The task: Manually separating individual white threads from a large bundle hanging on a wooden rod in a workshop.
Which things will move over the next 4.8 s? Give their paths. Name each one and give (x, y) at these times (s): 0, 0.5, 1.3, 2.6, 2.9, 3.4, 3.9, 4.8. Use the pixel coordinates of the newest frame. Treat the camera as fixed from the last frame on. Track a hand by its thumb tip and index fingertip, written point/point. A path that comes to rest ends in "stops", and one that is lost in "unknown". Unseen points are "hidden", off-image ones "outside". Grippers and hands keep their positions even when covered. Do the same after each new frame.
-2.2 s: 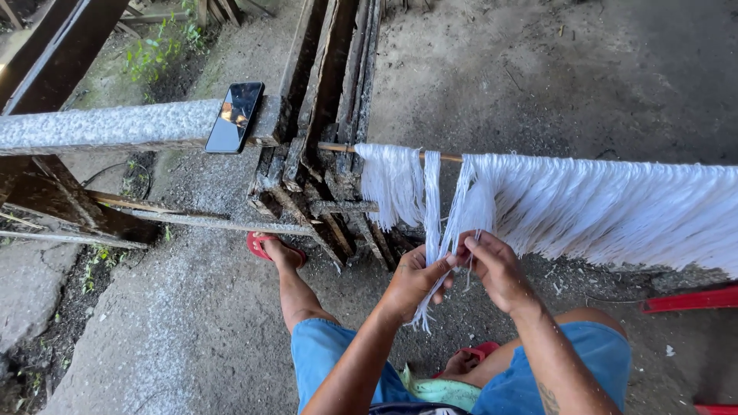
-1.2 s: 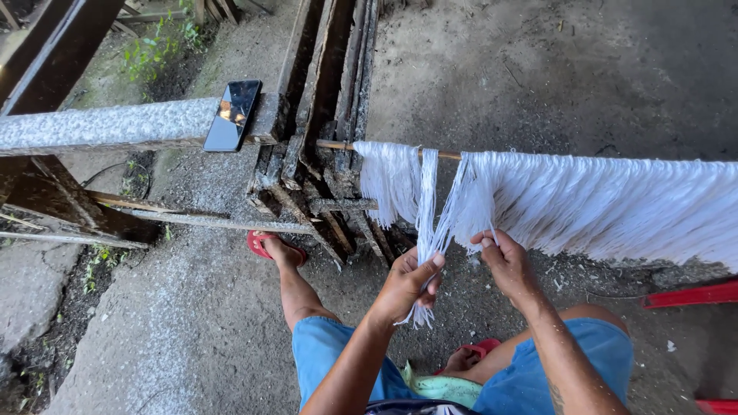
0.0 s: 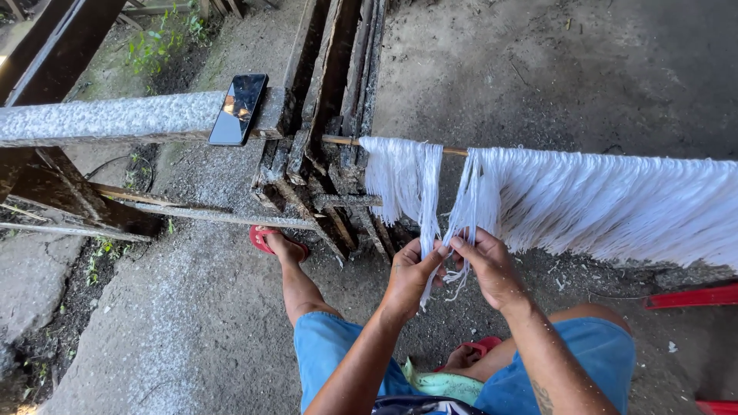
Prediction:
left hand: (448, 248)/(446, 251) (432, 247)/(434, 251) (469, 251)/(459, 246) (457, 245)/(454, 248) (461, 247)/(455, 248) (440, 250)/(439, 256) (450, 247)/(447, 251) (428, 238)/(430, 245)
right hand: (450, 240)/(449, 239) (486, 244)/(490, 242) (463, 256)/(463, 259) (453, 239)/(453, 240) (455, 238)/(459, 238) (483, 239)/(479, 234) (451, 238)/(454, 241) (426, 228)/(431, 225)

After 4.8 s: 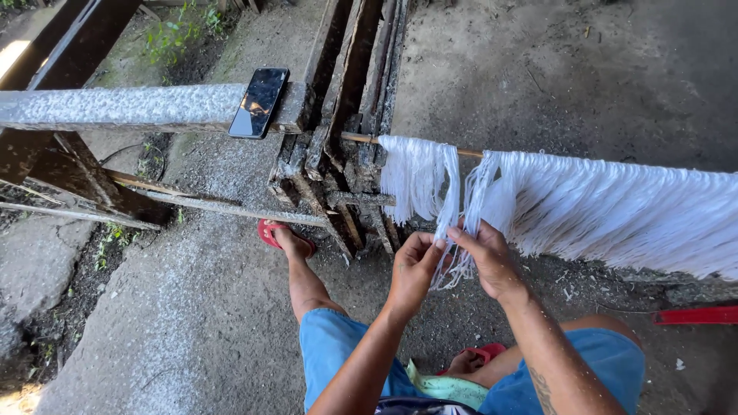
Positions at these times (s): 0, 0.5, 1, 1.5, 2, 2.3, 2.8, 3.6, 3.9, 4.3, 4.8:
bundle of white threads: (482, 203) (491, 207) (483, 210) (480, 214) (452, 202) (456, 201) (468, 208) (460, 209) (458, 194) (461, 205) (460, 201)
left hand: (442, 240)/(443, 247) (436, 244)/(436, 247) (451, 250)/(454, 257) (460, 270)/(468, 288) (430, 263)/(429, 267) (428, 259)/(427, 266) (437, 261)/(437, 269) (453, 259)/(452, 257) (450, 256)/(445, 255) (449, 242)/(448, 248) (438, 236)/(436, 241)
right hand: (441, 230)/(446, 227) (489, 234)/(487, 242) (458, 266)/(454, 271) (466, 260)/(468, 283) (459, 305)/(465, 304) (432, 249)/(432, 248) (476, 249)/(477, 250) (445, 294)/(433, 305) (461, 300)/(453, 299) (452, 249)/(453, 247) (478, 241)/(478, 238)

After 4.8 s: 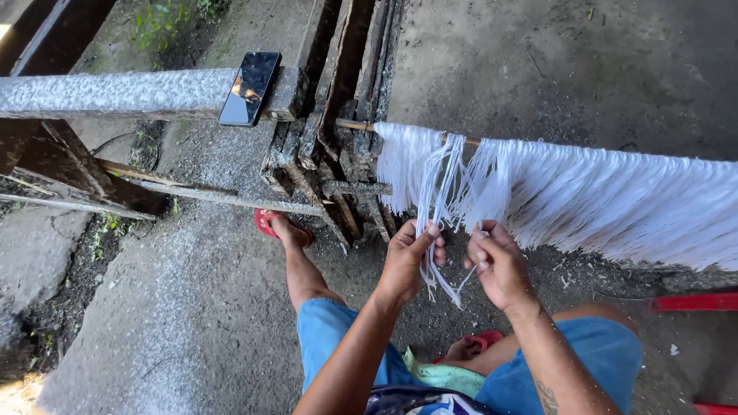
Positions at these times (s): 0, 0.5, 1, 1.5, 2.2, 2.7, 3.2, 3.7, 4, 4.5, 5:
bundle of white threads: (459, 191) (458, 188) (460, 196) (461, 195) (461, 190) (461, 185) (462, 182) (460, 176) (463, 184) (461, 189) (467, 184)
left hand: (436, 228)/(434, 232) (430, 218)/(428, 222) (445, 240)/(446, 246) (451, 258)/(449, 263) (454, 219)/(453, 232) (454, 202)/(452, 208) (470, 202)/(462, 216) (463, 199)/(457, 207) (452, 217)/(461, 219) (446, 252)/(444, 257) (418, 229)/(416, 231)
right hand: (478, 232)/(477, 229) (474, 222)/(472, 221) (456, 235)/(450, 237) (455, 233)/(451, 233) (467, 229)/(466, 237) (463, 228)/(466, 224) (467, 227)/(470, 229) (475, 193)/(472, 196) (471, 216)/(456, 220) (463, 213)/(453, 221) (475, 214)/(479, 215)

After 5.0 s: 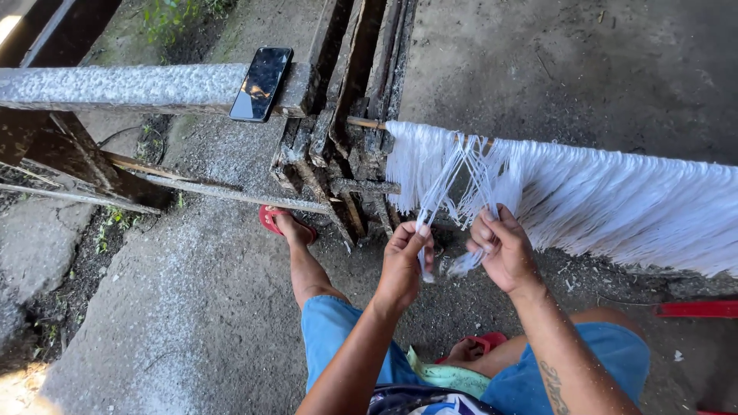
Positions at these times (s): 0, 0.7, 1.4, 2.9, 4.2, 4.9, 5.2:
bundle of white threads: (477, 184) (478, 195) (481, 197) (486, 204) (487, 201) (493, 203) (492, 204)
left hand: (427, 228)/(424, 231) (404, 238)/(411, 245) (422, 248)/(424, 252) (451, 257)/(449, 267) (444, 252)/(448, 258) (410, 256)/(412, 267) (465, 289)/(470, 294)
right hand: (485, 215)/(488, 216) (476, 234)/(467, 229) (477, 235)/(476, 239) (463, 254)/(463, 259) (477, 239)/(475, 241) (499, 249)/(507, 268) (483, 263)/(472, 266)

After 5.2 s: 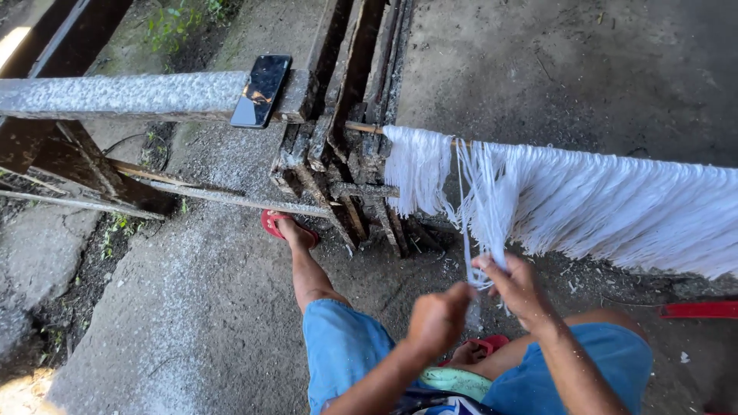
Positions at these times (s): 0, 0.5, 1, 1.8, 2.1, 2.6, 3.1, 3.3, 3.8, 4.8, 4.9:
bundle of white threads: (489, 205) (512, 195) (508, 186) (507, 210) (506, 209) (503, 202) (503, 203) (500, 199) (501, 208) stops
left hand: (465, 291)/(470, 295) (448, 186)/(442, 168) (426, 152)/(436, 117) (478, 229)/(477, 217) (484, 238)/(488, 239) (469, 239)/(466, 235) (474, 235)/(473, 242) (464, 234)/(465, 238) (487, 258)/(490, 263) (471, 272)/(466, 287) (469, 268)/(468, 280)
right hand: (482, 264)/(472, 268) (549, 282)/(565, 273) (452, 151)/(449, 144) (476, 265)/(472, 285) (474, 273)/(454, 290) (512, 244)/(506, 246) (513, 253)/(508, 251) (505, 253)/(492, 252) (495, 248)/(491, 252) (473, 289)/(464, 310) (472, 298)/(463, 320)

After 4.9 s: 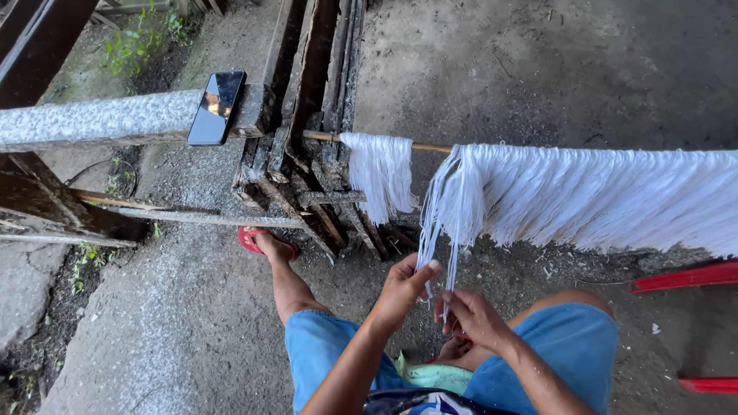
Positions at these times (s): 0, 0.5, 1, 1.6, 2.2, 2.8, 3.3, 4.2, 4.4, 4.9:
bundle of white threads: (455, 203) (457, 201) (462, 201) (456, 203) (459, 202) (458, 202) (465, 201) (456, 200) (461, 199) (491, 196)
left hand: (436, 264)/(436, 275) (442, 261)/(443, 265) (419, 251)/(422, 255) (446, 282)/(442, 282) (430, 276)/(430, 281) (438, 260)/(436, 265) (423, 262)/(428, 268) (449, 248)/(449, 253) (421, 260)/(433, 274) (435, 296)/(436, 301)
right hand: (443, 293)/(437, 316) (470, 249)/(454, 249) (479, 251)/(476, 254) (451, 264)/(445, 266) (468, 268)/(465, 267) (438, 248)/(443, 251) (470, 244)/(470, 244) (434, 261)/(434, 266) (467, 248)/(464, 253) (524, 258)/(517, 255)

